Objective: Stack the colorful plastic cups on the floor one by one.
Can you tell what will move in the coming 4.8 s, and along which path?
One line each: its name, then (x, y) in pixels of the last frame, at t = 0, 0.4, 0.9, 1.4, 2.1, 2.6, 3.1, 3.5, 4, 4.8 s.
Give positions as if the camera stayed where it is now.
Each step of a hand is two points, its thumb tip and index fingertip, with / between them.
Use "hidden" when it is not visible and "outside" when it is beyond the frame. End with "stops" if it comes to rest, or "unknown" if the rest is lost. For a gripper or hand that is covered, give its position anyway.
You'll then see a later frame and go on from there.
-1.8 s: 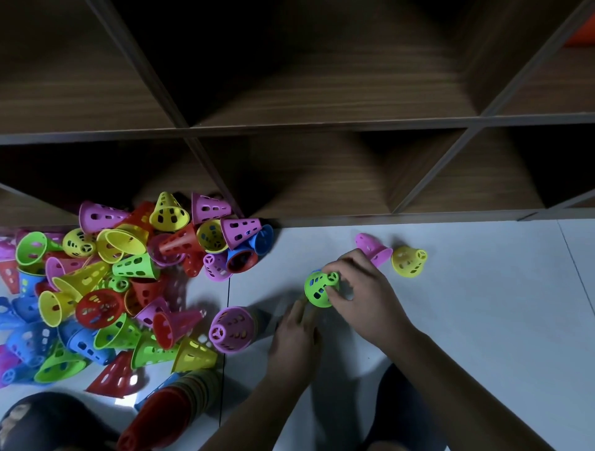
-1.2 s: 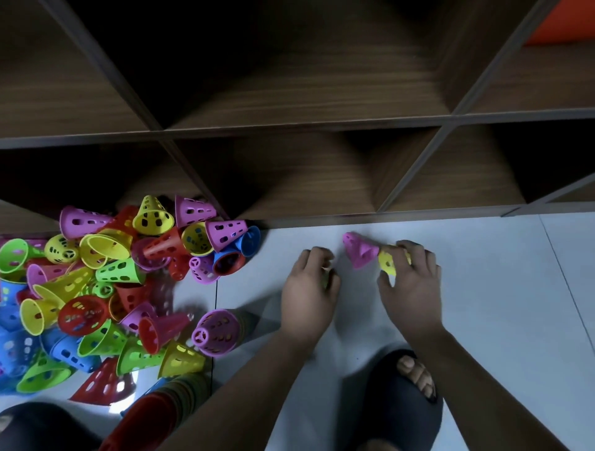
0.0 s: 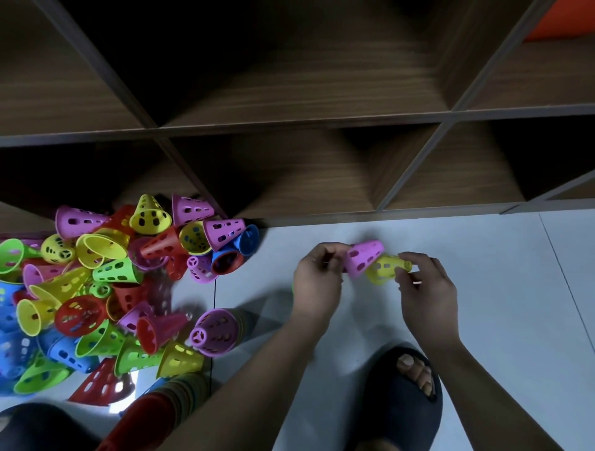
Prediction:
pink perforated cup: (363, 258) (312, 279) hidden hidden hidden hidden hidden hidden hidden hidden
yellow perforated cup: (387, 269) (353, 265) (311, 289) (270, 292) (215, 287) (215, 287) (215, 287) (215, 287) (215, 287) hidden
pink perforated cup: (224, 232) (224, 232) (224, 232) (224, 232) (219, 229) (209, 232) (206, 234) (220, 241) (229, 253) (210, 290)
blue cup with yellow cup nested inside: (195, 237) (195, 237) (195, 237) (195, 237) (194, 236) (192, 244) (191, 246) (174, 250) (172, 260) (182, 277)
blue perforated cup: (246, 240) (246, 240) (246, 240) (246, 240) (246, 240) (246, 240) (234, 243) (244, 249) (242, 234) (223, 269)
red perforated cup: (163, 245) (163, 245) (163, 245) (163, 245) (163, 245) (155, 243) (154, 243) (141, 247) (118, 254) (118, 254)
left hand: (336, 260)/(349, 254) (287, 284)/(296, 271) (288, 271)/(296, 263) (221, 252)/(230, 249) (178, 254)/(192, 232) (165, 262)/(175, 253) (170, 274)/(170, 276) (155, 262)/(163, 259) (137, 267)/(144, 272) (149, 283)/(162, 286)
right hand: (403, 272)/(400, 258) (377, 269)/(378, 254) (325, 301)/(331, 270) (287, 311)/(286, 290) (220, 238)/(242, 216) (217, 223)/(232, 227) (213, 225)/(223, 232) (222, 234)/(237, 233) (235, 246)/(259, 228) (234, 269)/(236, 251)

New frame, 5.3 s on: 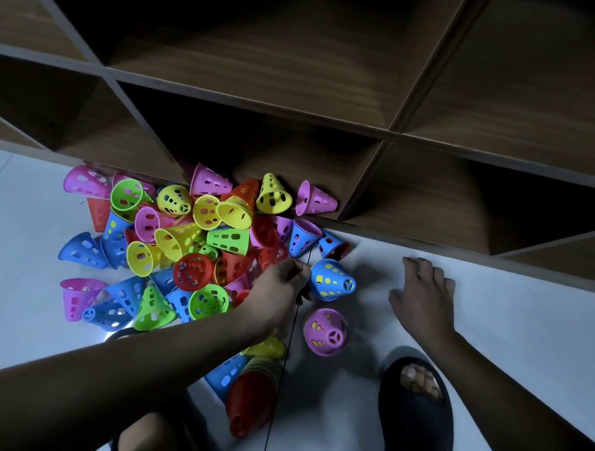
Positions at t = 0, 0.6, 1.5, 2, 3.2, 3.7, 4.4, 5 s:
blue perforated cup: (401, 285) (427, 291) (337, 279) (379, 313) (379, 313) (383, 326) (382, 287) (353, 277)
pink perforated cup: hidden hidden (296, 271) (309, 262) (314, 285) hidden hidden hidden
red perforated cup: (338, 250) (338, 250) hidden hidden (332, 284) (325, 285) hidden hidden
red perforated cup: (271, 257) (271, 257) hidden hidden (280, 278) (284, 264) (329, 273) (321, 285)
left hand: (304, 269)/(311, 275) (311, 271)/(313, 273) (281, 279)/(294, 251) (297, 256)/(296, 238) (282, 291)/(284, 253) (271, 270)/(276, 261) (305, 256)/(306, 263) (310, 268)/(312, 276)
right hand: (395, 294)/(409, 264) (425, 306)/(422, 276) (338, 280)/(337, 250) (344, 258)/(336, 244) (350, 280)/(349, 271) (372, 323)/(370, 308) (397, 288)/(390, 287) (369, 280)/(361, 268)

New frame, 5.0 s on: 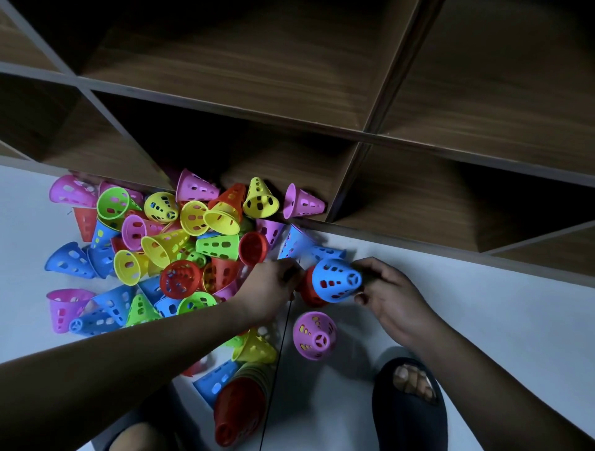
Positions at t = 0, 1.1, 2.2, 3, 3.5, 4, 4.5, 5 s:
blue perforated cup: (335, 280) (317, 289) hidden hidden hidden hidden hidden hidden
blue perforated cup: (327, 253) (333, 258) (323, 280) hidden hidden hidden hidden hidden
blue perforated cup: (296, 243) (296, 243) hidden (275, 288) (259, 285) (266, 240) (287, 256) (292, 274)
pink perforated cup: hidden hidden (311, 283) (285, 263) (285, 263) (285, 263) hidden hidden
pink perforated cup: (302, 202) (302, 202) (302, 202) (302, 202) (293, 201) (304, 200) (324, 248) (293, 256)
left hand: (298, 271)/(301, 279) (280, 252)/(294, 235) (289, 266)/(293, 274) (263, 291)/(278, 256) (250, 274)/(258, 256) (241, 225)/(248, 228) (270, 243)/(274, 246) (245, 258)/(247, 243)
right hand: (357, 281)/(348, 270) (352, 263)/(347, 256) (349, 285)/(340, 279) (325, 286)/(317, 276) (306, 221)/(290, 211) (320, 223)/(304, 216) (345, 252)/(323, 240) (316, 247)/(307, 244)

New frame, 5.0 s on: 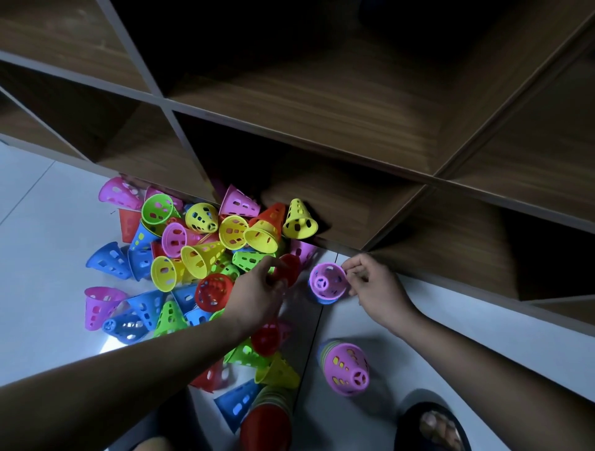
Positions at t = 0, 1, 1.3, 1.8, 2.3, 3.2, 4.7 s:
yellow perforated cup: (298, 219) (302, 229) (318, 242) (327, 284) (323, 285) hidden hidden
red perforated cup: (287, 268) (289, 275) (288, 269) (281, 275) (303, 258) (323, 282) (323, 282)
red cup with yellow cup nested inside: (267, 228) (267, 228) (267, 228) (267, 228) (267, 228) (268, 215) (355, 267)
left hand: (280, 279)/(284, 264) (282, 262)/(277, 257) (277, 256)/(273, 248) (265, 263)/(263, 254) (284, 248)/(278, 249) (275, 209)/(249, 212) (242, 216)/(233, 193)
right hand: (351, 275)/(344, 272) (315, 232)/(305, 222) (334, 239)/(332, 233) (348, 278)/(344, 274) (349, 261)/(344, 259) (320, 294)/(331, 267) (347, 272)/(356, 248)

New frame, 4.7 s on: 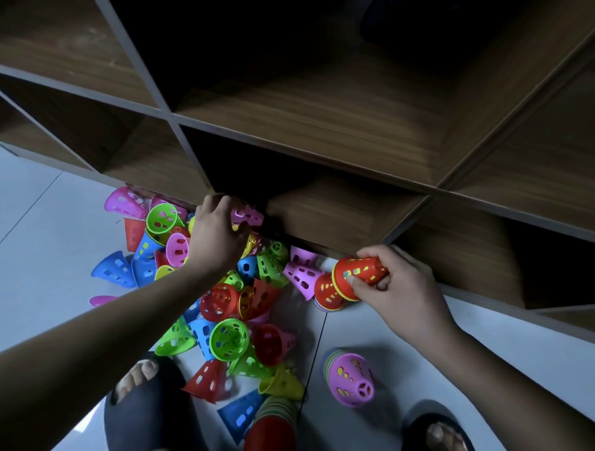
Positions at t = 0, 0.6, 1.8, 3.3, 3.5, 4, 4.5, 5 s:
red cup with yellow cup nested inside: (359, 276) (329, 290) hidden hidden hidden hidden hidden hidden
pink perforated cup: (246, 216) (261, 222) (331, 292) hidden hidden hidden hidden hidden
pink perforated cup: (302, 278) (302, 278) (302, 284) (304, 297) (304, 297) hidden hidden hidden
pink perforated cup: (303, 257) (303, 257) (303, 257) (304, 265) (306, 248) (303, 297) (299, 312) (299, 312)
green perforated cup: (271, 269) (271, 269) hidden (270, 277) (273, 274) (282, 251) (303, 291) (301, 295)
left hand: (245, 226)/(237, 202) (242, 226)/(246, 212) (293, 285)/(293, 263) (257, 274)/(260, 251) (260, 266)/(258, 252) (256, 244)/(257, 230) (280, 293)/(288, 271) (260, 295)/(267, 269)
right hand: (351, 281)/(360, 258) (329, 271)/(334, 256) (340, 304)/(338, 280) (325, 266)/(312, 264) (330, 254)/(325, 246) (325, 293)/(321, 285) (336, 294)/(329, 286) (296, 267)/(298, 258)

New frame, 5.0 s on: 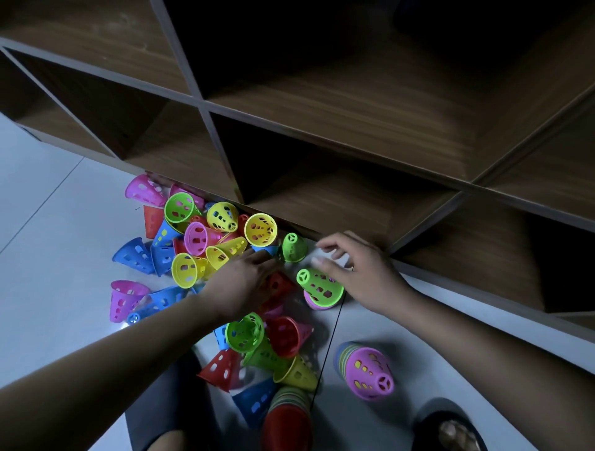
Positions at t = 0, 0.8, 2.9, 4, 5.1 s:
green perforated cup: (294, 246) (294, 246) (294, 246) (321, 246) (327, 301)
pink cup with red cup nested inside: (288, 336) (288, 336) (289, 339) (279, 267) (345, 270)
left hand: (277, 286)/(285, 260) (265, 268)/(270, 262) (279, 318)/(283, 308) (258, 260)/(255, 260) (323, 280)/(319, 281)
right hand: (317, 259)/(319, 250) (302, 256)/(300, 256) (325, 267)/(324, 268) (332, 244)/(330, 232) (349, 300)/(349, 266)

